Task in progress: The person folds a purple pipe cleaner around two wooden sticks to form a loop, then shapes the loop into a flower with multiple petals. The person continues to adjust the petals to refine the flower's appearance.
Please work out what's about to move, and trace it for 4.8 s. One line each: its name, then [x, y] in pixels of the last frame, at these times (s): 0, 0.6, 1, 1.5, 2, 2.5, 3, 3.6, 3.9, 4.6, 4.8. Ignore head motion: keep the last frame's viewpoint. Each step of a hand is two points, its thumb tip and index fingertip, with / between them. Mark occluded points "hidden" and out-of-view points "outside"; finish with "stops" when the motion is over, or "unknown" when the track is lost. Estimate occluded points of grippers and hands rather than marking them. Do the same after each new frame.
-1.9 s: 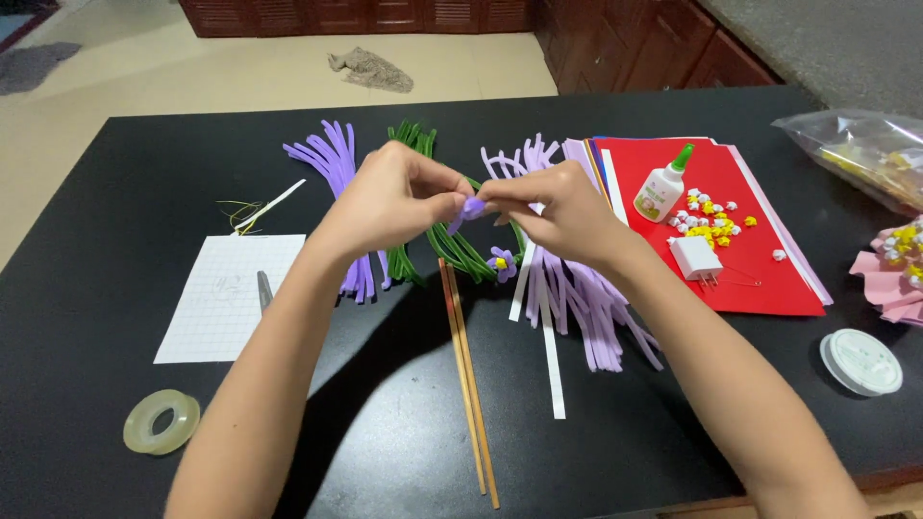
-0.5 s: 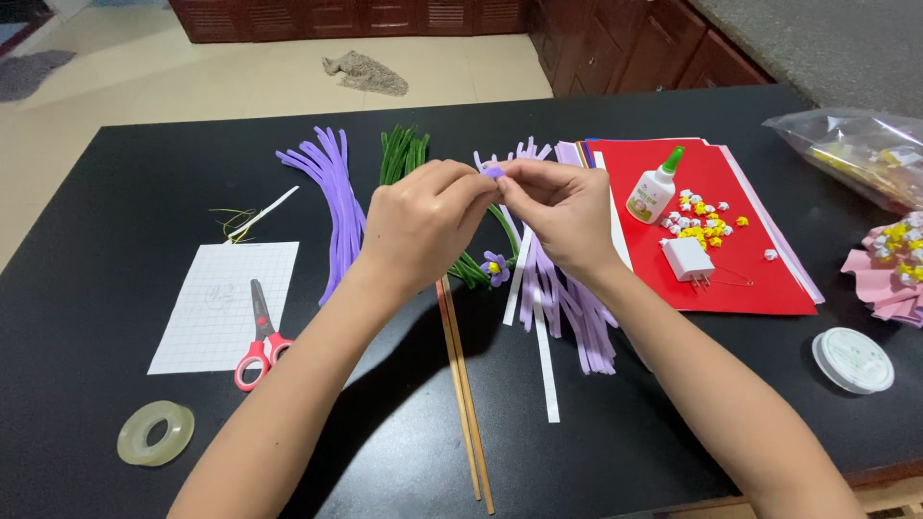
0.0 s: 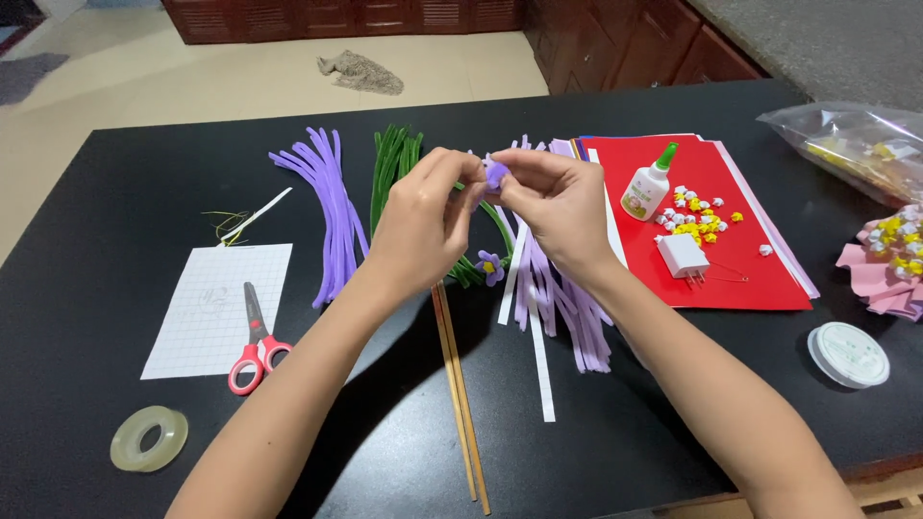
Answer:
left hand: [476, 185]/[479, 183] [470, 185]/[478, 187] [479, 187]/[478, 189] [487, 177]/[486, 190] [489, 185]/[475, 162] [480, 168]/[483, 174] [472, 172]/[478, 182] [475, 176]/[484, 184] [485, 180]/[492, 189] [485, 186]/[491, 186] [482, 196]/[485, 199]
right hand: [494, 178]/[490, 152] [504, 173]/[498, 146] [491, 186]/[490, 158] [515, 171]/[553, 179] [511, 178]/[551, 183] [512, 176]/[551, 182] [481, 211]/[485, 133] [496, 186]/[478, 178] [514, 179]/[495, 177] [504, 191]/[490, 184] [502, 196]/[486, 184]

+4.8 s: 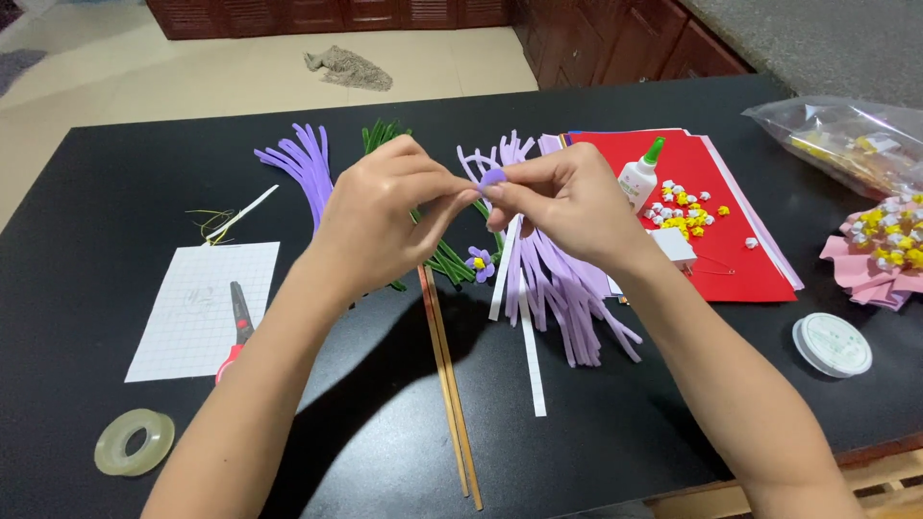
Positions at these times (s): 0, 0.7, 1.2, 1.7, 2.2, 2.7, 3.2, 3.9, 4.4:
purple pipe cleaner flower without a center: [492, 180] [498, 181] [493, 172] [510, 163] [508, 177] [492, 188] [482, 176] [471, 169] [471, 167]
left hand: [470, 190]/[472, 194] [475, 189]/[490, 182] [477, 173]/[476, 193] [466, 180]/[471, 167] [493, 187]/[503, 201] [476, 199]/[489, 210] [478, 201]/[471, 245] [458, 178]/[468, 171] [467, 170]/[472, 149]
right hand: [490, 190]/[474, 178] [502, 187]/[481, 199] [516, 177]/[490, 175] [528, 166]/[509, 167] [529, 171]/[502, 169] [493, 205]/[485, 183] [478, 201]/[470, 180] [473, 193]/[461, 177] [472, 188]/[465, 173]

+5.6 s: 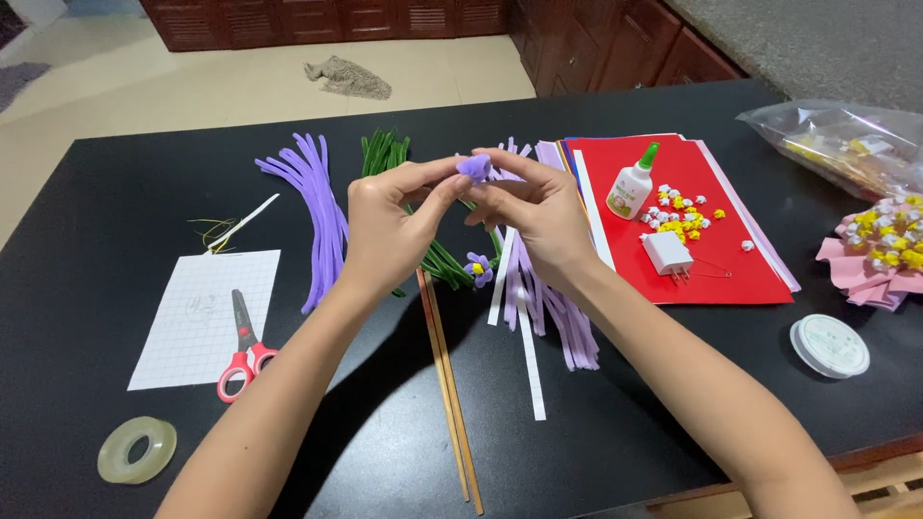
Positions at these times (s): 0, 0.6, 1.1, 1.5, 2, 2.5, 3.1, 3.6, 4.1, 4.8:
purple pipe cleaner flower without a center: [476, 169] [475, 173] [478, 174] [480, 179] [477, 171] [484, 166] [480, 165] [480, 157] [479, 156] [464, 193]
left hand: [467, 177]/[469, 153] [464, 182]/[469, 182] [463, 182]/[469, 191] [465, 183]/[465, 191] [466, 182]/[466, 179] [468, 180]/[477, 176] [491, 185]/[488, 169] [480, 181]/[480, 170] [461, 179]/[465, 173] [479, 208]/[483, 164]
right hand: [469, 188]/[473, 145] [473, 194]/[483, 158] [467, 192]/[488, 161] [463, 199]/[484, 192] [482, 178]/[479, 163] [484, 181]/[485, 172] [493, 175]/[483, 158] [488, 162]/[479, 152] [482, 174]/[459, 159] [474, 202]/[451, 208]

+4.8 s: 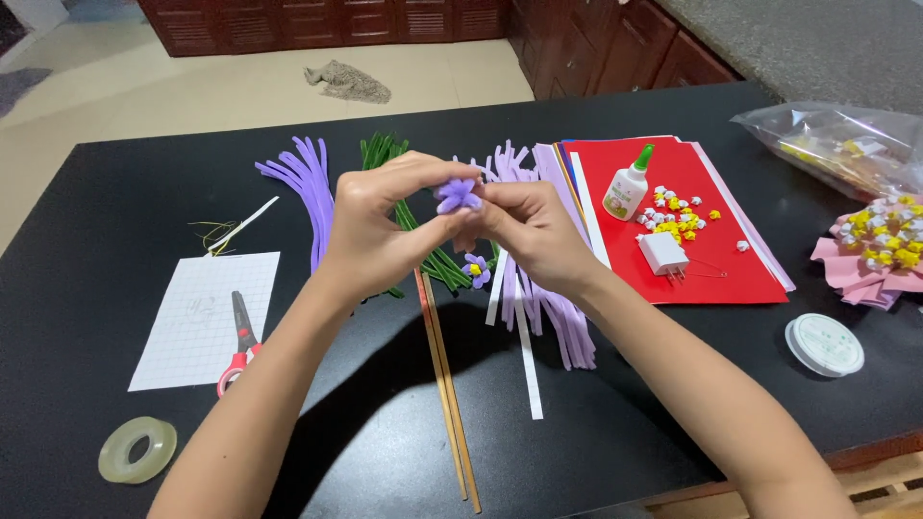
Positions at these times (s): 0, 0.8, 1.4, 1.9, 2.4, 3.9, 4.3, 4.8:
purple pipe cleaner flower without a center: [459, 195] [477, 176] [466, 169] [469, 175] [469, 190] [478, 175] stops
left hand: [473, 209]/[477, 166] [465, 201]/[462, 150] [466, 196]/[461, 159] [462, 187]/[462, 170] [447, 190]/[475, 177] [447, 184]/[470, 182] [449, 184]/[472, 176] [466, 194]/[468, 155]
right hand: [470, 204]/[447, 209] [492, 184]/[473, 184] [465, 192]/[473, 165] [480, 191]/[476, 177] [486, 200]/[477, 192] [463, 198]/[454, 171] [467, 193]/[455, 173] [471, 196]/[463, 157]

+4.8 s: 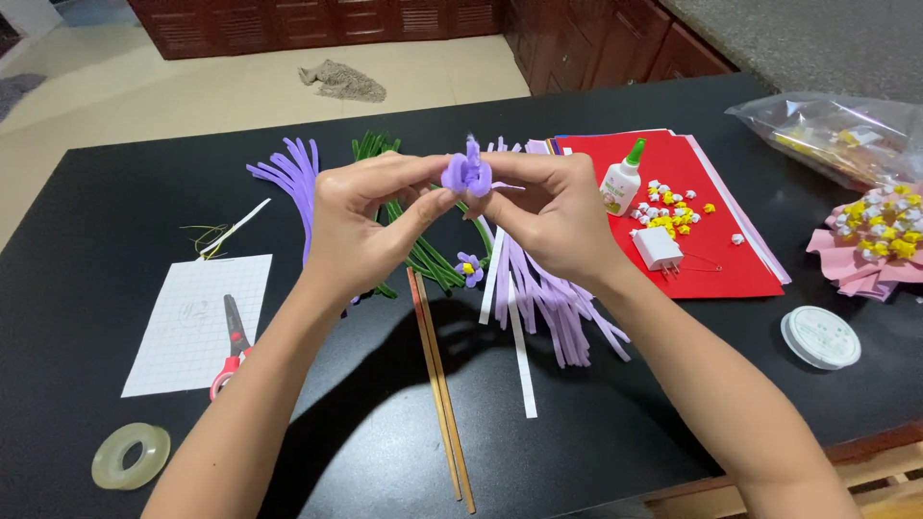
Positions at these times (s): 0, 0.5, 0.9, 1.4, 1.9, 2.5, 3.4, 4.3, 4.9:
purple pipe cleaner flower without a center: [469, 172] [467, 177] [470, 179] [470, 178] [461, 248] [460, 272] [465, 272] [460, 265] [467, 273]
left hand: [454, 193]/[455, 154] [454, 198]/[455, 164] [452, 197]/[457, 165] [453, 195]/[458, 168] [445, 265]/[456, 247] [434, 275]/[444, 281] [432, 281]/[444, 291] [448, 277]/[454, 269] [463, 283]/[456, 252]
right hand: [460, 194]/[450, 156] [456, 197]/[449, 159] [454, 195]/[447, 162] [453, 190]/[446, 163] [455, 266]/[443, 250] [459, 279]/[438, 281] [454, 288]/[447, 274] [456, 279]/[445, 267] [468, 277]/[457, 246]

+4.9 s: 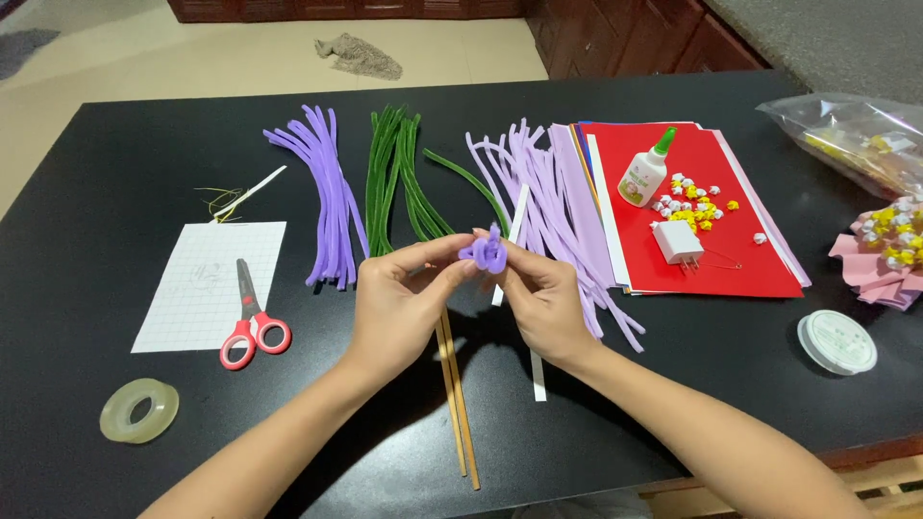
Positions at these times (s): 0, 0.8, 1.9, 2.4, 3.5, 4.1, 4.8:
purple pipe cleaner flower without a center: [486, 254] [487, 259] [473, 250] [472, 262] stops
left hand: [482, 263]/[477, 230] [470, 262]/[478, 249] [458, 258]/[460, 253] [462, 273]/[464, 270] [465, 272]/[477, 257] [461, 271]/[475, 261] [452, 264]/[474, 255]
right hand: [486, 258]/[477, 225] [481, 266]/[472, 236] [471, 259]/[455, 271] [479, 256]/[460, 287] [477, 262]/[482, 300] [482, 262]/[483, 301] [484, 252]/[489, 297]

